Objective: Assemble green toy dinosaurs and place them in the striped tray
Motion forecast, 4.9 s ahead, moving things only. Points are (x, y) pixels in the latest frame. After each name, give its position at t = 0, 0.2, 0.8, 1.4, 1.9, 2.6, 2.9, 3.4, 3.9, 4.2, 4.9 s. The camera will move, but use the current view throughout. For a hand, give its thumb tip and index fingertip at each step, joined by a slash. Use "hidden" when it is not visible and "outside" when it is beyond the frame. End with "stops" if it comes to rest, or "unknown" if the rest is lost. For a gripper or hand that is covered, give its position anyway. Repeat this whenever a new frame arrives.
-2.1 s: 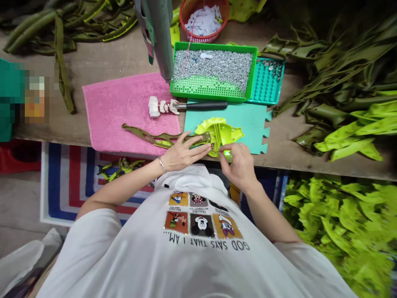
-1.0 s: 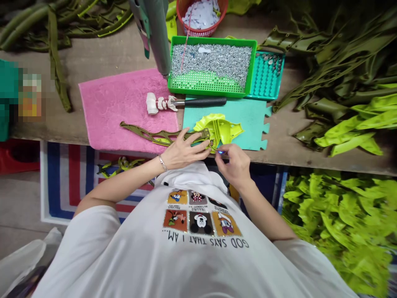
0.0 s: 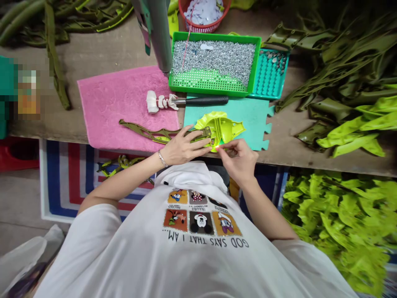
lime dinosaur shell half, hollow side: (220, 129) (220, 129) (221, 127) (218, 129) (220, 131) (220, 131) (221, 129) (229, 110) (223, 138) (226, 137) (223, 140)
long olive openwork blade: (153, 134) (154, 131) (154, 130) (153, 128) (157, 130) (157, 129) (156, 130) (153, 128) (158, 130) (155, 129) (146, 125)
lime dinosaur shell half with blue eye: hidden hidden hidden hidden hidden outside outside (241, 58) (227, 117) (223, 116) (218, 128)
left hand: (199, 151)/(210, 150) (200, 152)/(210, 151) (203, 153)/(212, 150) (206, 156)/(214, 148) (211, 157)/(213, 147) (211, 157)/(214, 147) (210, 157)/(215, 146) (209, 158)/(216, 148) (210, 158)/(216, 148) (208, 157)/(216, 146) (198, 150)/(199, 134)
right hand: (219, 147)/(224, 149) (217, 147)/(225, 148) (220, 149)/(225, 150) (219, 148)/(223, 151) outside outside unknown

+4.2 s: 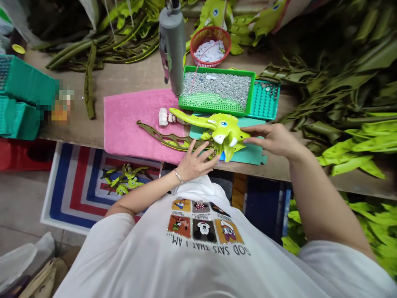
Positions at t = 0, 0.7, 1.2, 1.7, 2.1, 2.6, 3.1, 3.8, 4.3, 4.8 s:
long olive openwork blade: (164, 139) (158, 135) (157, 135) (157, 134) (158, 134) (151, 127) (141, 120) (148, 127) (158, 135) (150, 130)
lime dinosaur shell half with blue eye: (226, 132) (221, 141) (220, 141) (220, 142) (220, 141) (220, 127) (224, 129) (209, 139) (219, 143) (211, 139)
left hand: (211, 168)/(219, 158) (202, 160)/(204, 146) (199, 149)/(198, 140) (200, 148)/(198, 142) (200, 150)/(199, 139) (200, 138)/(202, 124) (164, 131)/(167, 120) (175, 148)/(177, 135) (207, 149)/(207, 136) (196, 143)/(202, 126)
right hand: (243, 140)/(240, 130) (244, 148)/(236, 141) (245, 146)/(236, 140) (242, 148)/(236, 139) (236, 139)/(238, 140) (221, 142)/(220, 137) (181, 131)/(178, 120) (205, 138)/(199, 128) (235, 127)/(232, 129) (237, 124)/(231, 131)

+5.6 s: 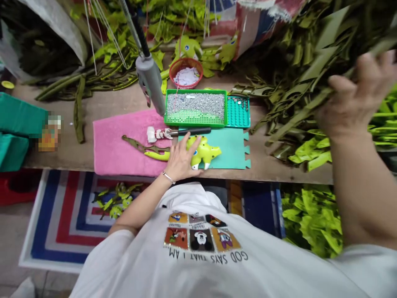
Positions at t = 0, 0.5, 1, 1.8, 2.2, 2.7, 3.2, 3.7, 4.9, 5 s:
long olive openwork blade: (143, 148) (139, 148) (138, 147) (119, 137) (112, 128) (123, 128) (116, 124) (114, 123) (132, 127) (132, 127)
lime dinosaur shell half with blue eye: (200, 152) (194, 152) (191, 154) (167, 155) (157, 153) (165, 152) (165, 150) (165, 147) (163, 152) (163, 152)
long olive openwork blade with handle: (310, 108) (249, 138) (240, 141) (223, 151) (220, 155) (222, 157) (221, 155) (230, 154) (230, 158) (230, 158)
short olive handle cover: hidden hidden hidden hidden (292, 128) (289, 122) (270, 124) (189, 158) (183, 162) (183, 162)
left hand: (200, 170)/(199, 137) (192, 167)/(194, 142) (190, 168)/(195, 144) (174, 163)/(176, 150) (166, 159)/(163, 150) (176, 162)/(173, 155) (175, 160)/(173, 153) (176, 160)/(176, 151) (188, 183)/(189, 183) (190, 177)/(193, 168)
right hand: (325, 92)/(321, 77) (235, 142)/(229, 138) (218, 145)/(211, 147) (191, 161)/(196, 152) (286, 148)/(279, 142) (285, 131)/(283, 120) (286, 126)/(279, 119) (201, 166)/(187, 161) (187, 156)/(185, 153) (215, 140)/(206, 138)

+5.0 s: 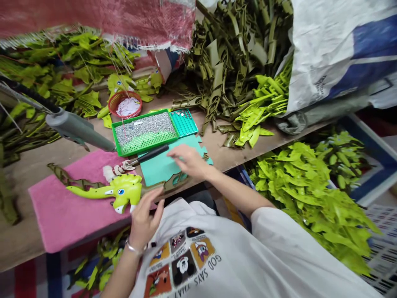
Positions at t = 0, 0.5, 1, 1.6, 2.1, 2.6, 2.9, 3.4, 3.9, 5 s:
long olive openwork blade: (76, 182) (69, 196) (65, 200) (67, 202) (66, 202) (67, 204) (68, 204) (71, 202) (70, 194) (71, 195)
long olive openwork blade with handle: (176, 179) (182, 169) (182, 165) (188, 163) (182, 162) (183, 163) (182, 163) (187, 157) (180, 162) (181, 162)
narrow lime tail half, hollow side: hidden hidden (150, 110) (179, 173) (184, 175) (183, 172) (179, 171) stops
left hand: (163, 203)/(163, 192) (165, 190)/(164, 176) (165, 187)/(163, 178) (168, 189)/(162, 180) (168, 188)/(161, 177) (174, 192)/(163, 175) (174, 193)/(164, 175) (167, 187)/(164, 176) (172, 182)/(163, 176) (172, 176)/(167, 177)
right hand: (172, 157)/(165, 158) (186, 117)/(180, 115) (153, 111)/(151, 109) (176, 177)/(174, 175) (177, 187)/(177, 174) (174, 188)/(176, 178) (172, 186)/(175, 175) (175, 170)/(177, 159) (249, 137)/(249, 130) (233, 149)/(228, 143)

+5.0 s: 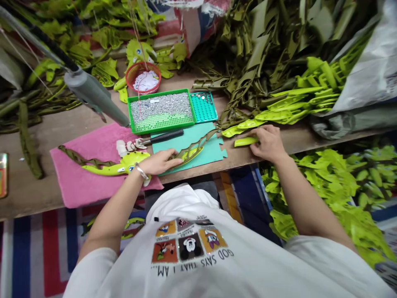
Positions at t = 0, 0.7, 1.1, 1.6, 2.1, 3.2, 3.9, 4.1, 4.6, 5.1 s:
long olive openwork blade: (86, 161) (85, 166) (86, 167) (85, 168) (85, 167) (77, 163) (77, 166) (77, 171) (106, 164) (108, 165)
lime dinosaur shell half with blue eye: (132, 163) (130, 164) (132, 164) (131, 164) (131, 163) (128, 164) (131, 164) (139, 172) (171, 158) (171, 157)
long olive openwork blade with handle: (194, 148) (197, 144) (188, 150) (187, 149) (190, 146) (192, 148) (189, 149) (186, 151) (199, 150) (201, 147)
short olive handle cover: hidden hidden hidden hidden hidden hidden hidden (160, 172) (191, 155) (193, 153)
narrow lime tail cover: (246, 142) (188, 158) (189, 157) (187, 159) (193, 154) (194, 149) (197, 148) (195, 153) (214, 146) (222, 137)
left hand: (183, 161)/(177, 161) (179, 146)/(181, 162) (180, 148)/(178, 163) (181, 150)/(176, 166) (181, 168)/(176, 164) (163, 164)/(171, 138) (159, 168)/(170, 149) (126, 185)/(129, 159) (160, 171)/(161, 156) (163, 134)/(161, 124)
right hand: (252, 144)/(248, 136) (187, 164)/(185, 156) (186, 165)/(181, 157) (184, 165)/(180, 159) (201, 150)/(207, 142) (175, 164)/(169, 156) (174, 163)/(170, 161) (173, 171)/(165, 164) (201, 154)/(194, 147) (174, 112)/(170, 112)

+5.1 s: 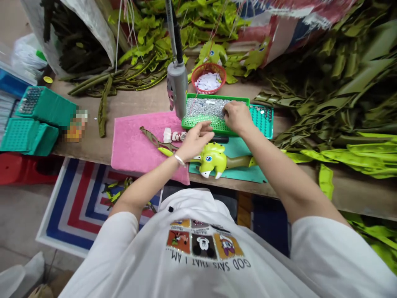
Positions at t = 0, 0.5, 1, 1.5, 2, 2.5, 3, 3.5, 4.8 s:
narrow lime tail cover: (273, 161) (273, 161) (273, 161) (273, 161) (273, 161) (273, 161) (273, 161) (273, 161) (246, 159)
handful of small silver screws: (226, 114) (217, 113) (215, 115) (199, 148) (201, 160) (195, 162) (192, 165) (198, 170) hidden
left hand: (213, 134)/(213, 123) (215, 108)/(222, 105) (214, 110)/(218, 107) (196, 140)/(204, 136) (195, 156)/(202, 153) (188, 162)/(194, 157) (185, 163)/(190, 159) (201, 171)/(198, 165) (187, 157)/(188, 149)
right hand: (225, 115)/(220, 114) (220, 113)/(217, 111) (226, 111)/(231, 106) (223, 153)/(226, 151) (218, 155)/(217, 154) (205, 160)/(204, 159) (199, 164)/(196, 162) (205, 171)/(203, 170) (219, 166)/(219, 158)

